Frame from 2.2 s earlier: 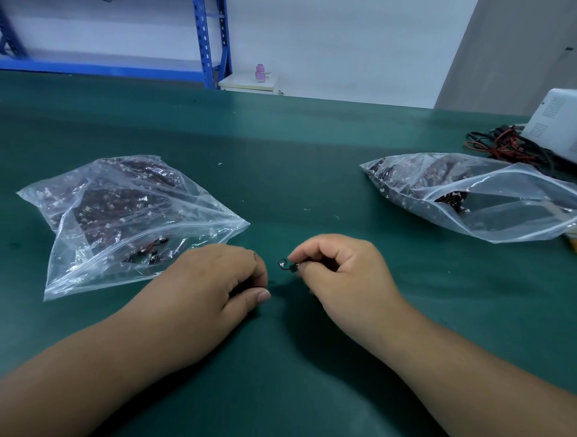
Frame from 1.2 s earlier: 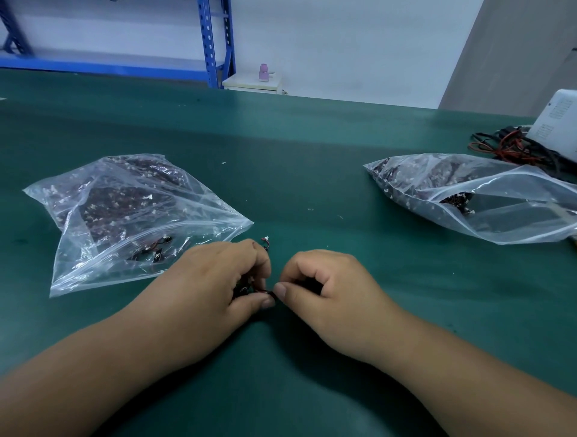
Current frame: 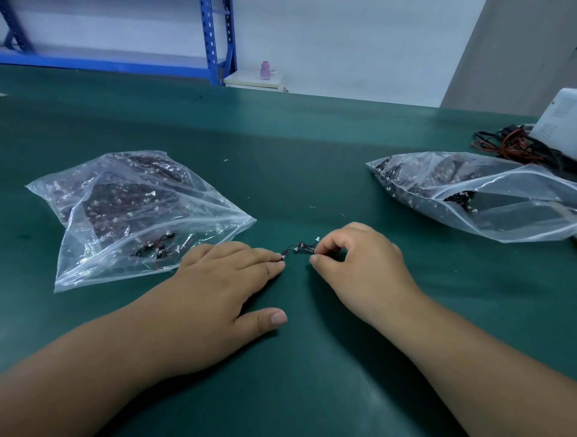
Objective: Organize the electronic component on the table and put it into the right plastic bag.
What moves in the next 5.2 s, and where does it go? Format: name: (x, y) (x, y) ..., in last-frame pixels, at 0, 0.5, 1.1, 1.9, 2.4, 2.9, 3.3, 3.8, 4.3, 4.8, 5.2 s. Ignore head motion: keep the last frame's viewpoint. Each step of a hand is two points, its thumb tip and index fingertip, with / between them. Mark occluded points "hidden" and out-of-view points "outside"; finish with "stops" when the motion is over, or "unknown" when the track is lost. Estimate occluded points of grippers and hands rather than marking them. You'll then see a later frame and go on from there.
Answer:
bunch of small black wired components: (251, 293) (257, 304) (247, 291) (247, 281) (252, 278) (249, 281) (246, 289) (244, 300) (241, 310) (229, 293) (254, 283)
small black wired component: hidden hidden hidden (275, 285) (276, 283) (312, 253) (312, 248) (312, 248) hidden hidden hidden
small black wired component: hidden hidden hidden hidden hidden (276, 287) (290, 280) (296, 278) (309, 253) (309, 253) hidden
left hand: (288, 313)/(294, 257) (287, 319)/(296, 253) (264, 297)/(264, 283) (261, 280)/(269, 278) (273, 287)/(270, 279) (267, 287)/(273, 271) (278, 303)/(290, 278) (272, 301)/(288, 278) (257, 285)/(250, 282) (246, 293)/(229, 282) (264, 281)/(255, 284)
right hand: (312, 252)/(318, 260) (316, 257)/(303, 252) (303, 262)/(296, 254) (324, 245)/(322, 236) (276, 285)/(280, 293) (324, 253)/(328, 267) (341, 248)/(327, 241) (302, 272)/(309, 279) (346, 232)/(339, 230) (325, 252)/(321, 255) (259, 300)/(278, 297)

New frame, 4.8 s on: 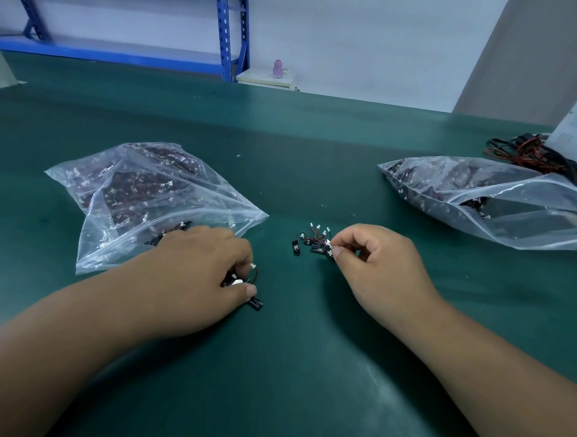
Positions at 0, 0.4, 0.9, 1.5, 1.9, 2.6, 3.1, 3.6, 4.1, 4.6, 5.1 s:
bunch of small black wired components: (242, 285) (267, 277) (270, 290) (268, 284) (261, 281) (265, 277) (261, 283) (264, 291) (267, 285) (267, 294) (266, 296)
small black wired component: hidden hidden (288, 288) (290, 283) (310, 273) stops
left hand: (259, 286)/(242, 275) (276, 276)/(267, 278) (282, 284)/(271, 288) (282, 287)/(281, 289) (282, 285)/(278, 284) (285, 281)/(279, 284) (279, 291)/(286, 269) (276, 296)/(270, 284) (282, 285)/(279, 285) (278, 281)/(272, 286) (279, 280)/(273, 284)
right hand: (336, 250)/(332, 253) (272, 293)/(289, 292) (274, 288)/(281, 290) (303, 281)/(303, 291) (316, 257)/(319, 264) (302, 285)/(294, 288) (342, 242)/(343, 255) (337, 251)/(328, 251) (292, 289)/(291, 296) (324, 272)/(327, 283) (341, 260)/(339, 270)

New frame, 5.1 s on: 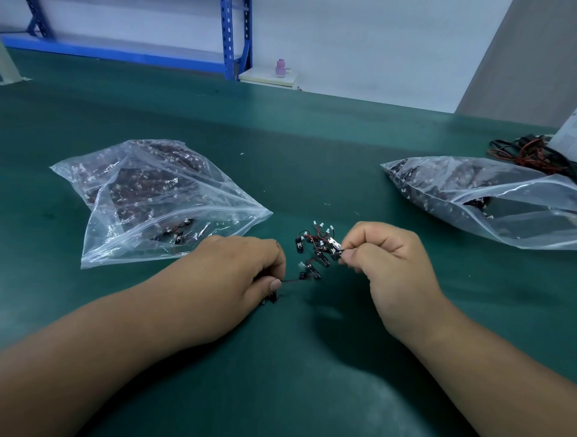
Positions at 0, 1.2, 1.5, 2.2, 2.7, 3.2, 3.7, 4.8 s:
bunch of small black wired components: (270, 292) (267, 282) (267, 288) (267, 281) (272, 290) (258, 285) (270, 274) (274, 275)
small black wired component: hidden hidden hidden hidden (301, 267) (364, 205) (352, 212) (354, 261)
left hand: (282, 277)/(277, 280) (287, 284)/(286, 277) (285, 281)/(289, 273) (291, 279)/(289, 269) (300, 272)/(298, 258) (281, 293)/(277, 284) (280, 277)/(282, 266) (282, 278)/(287, 275)
right hand: (345, 257)/(343, 267) (316, 262)/(339, 280) (350, 231)/(351, 243) (345, 237)/(340, 240) (297, 273)/(314, 291) (359, 214)/(369, 237) (357, 222)/(355, 238) (372, 257)/(353, 260)

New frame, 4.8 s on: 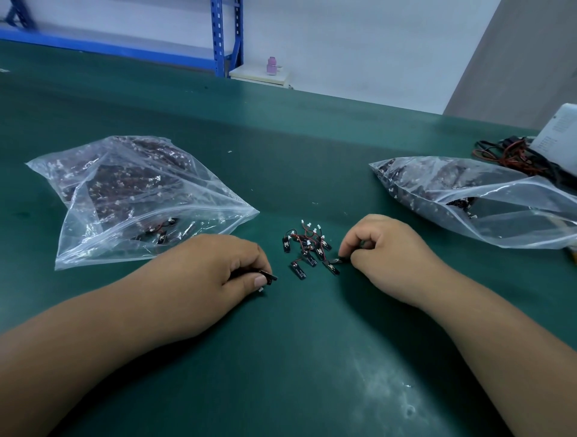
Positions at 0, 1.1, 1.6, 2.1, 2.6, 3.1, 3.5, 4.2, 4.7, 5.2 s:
right hand: (359, 256)/(339, 260) (335, 261)/(327, 240) (351, 242)/(338, 234) (351, 245)/(335, 234) (351, 243)/(336, 233) (351, 244)/(335, 234) (349, 245)/(334, 234) (340, 258)/(328, 247) (342, 264)/(324, 259) (347, 233)/(336, 222)

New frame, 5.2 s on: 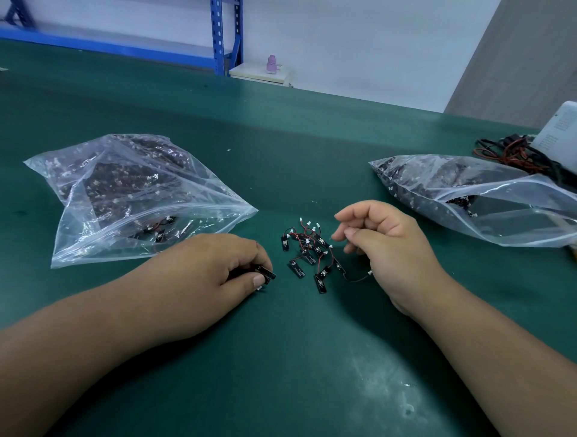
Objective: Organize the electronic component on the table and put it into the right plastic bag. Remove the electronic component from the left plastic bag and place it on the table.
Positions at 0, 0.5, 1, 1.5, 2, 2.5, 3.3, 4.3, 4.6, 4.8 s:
bunch of small black wired components: (259, 271) (259, 272) (259, 272) (259, 272) (259, 272) (259, 272) (247, 258) stops
clear zip bag of components: (472, 199) (472, 199) (472, 199) (472, 199) (472, 199) (472, 199) (472, 199) (472, 199) (448, 189) (459, 187)
left hand: (263, 277)/(273, 272) (263, 277)/(273, 271) (263, 278)/(273, 272) (263, 277)/(273, 270) (263, 276)/(272, 273) (263, 276)/(273, 269) (251, 259)/(257, 262) (254, 265)/(268, 254) stops
right hand: (346, 231)/(335, 220) (346, 223)/(334, 217) (346, 224)/(333, 219) (345, 225)/(332, 219) (327, 239)/(309, 231) (339, 224)/(321, 218) (271, 237)/(292, 241) (518, 200)/(553, 234) (472, 164)/(476, 188) (444, 151)/(449, 189)

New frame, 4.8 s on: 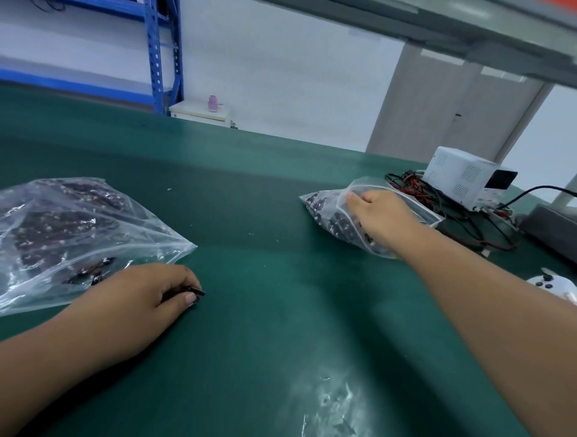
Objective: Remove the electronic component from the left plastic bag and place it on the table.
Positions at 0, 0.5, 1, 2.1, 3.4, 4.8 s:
bunch of small black wired components: (188, 292) (190, 292) (203, 290) (167, 316) (201, 289) (205, 293)
left hand: (191, 296)/(203, 287) (191, 291)/(203, 295) (199, 290)/(207, 273) (175, 321)/(157, 314) (201, 280)/(206, 285) (208, 285)/(208, 291)
right hand: (345, 190)/(353, 218) (358, 214)/(354, 226) (195, 301)/(213, 303) (221, 292)/(225, 303) (220, 283)/(223, 300) (270, 284)/(250, 257)

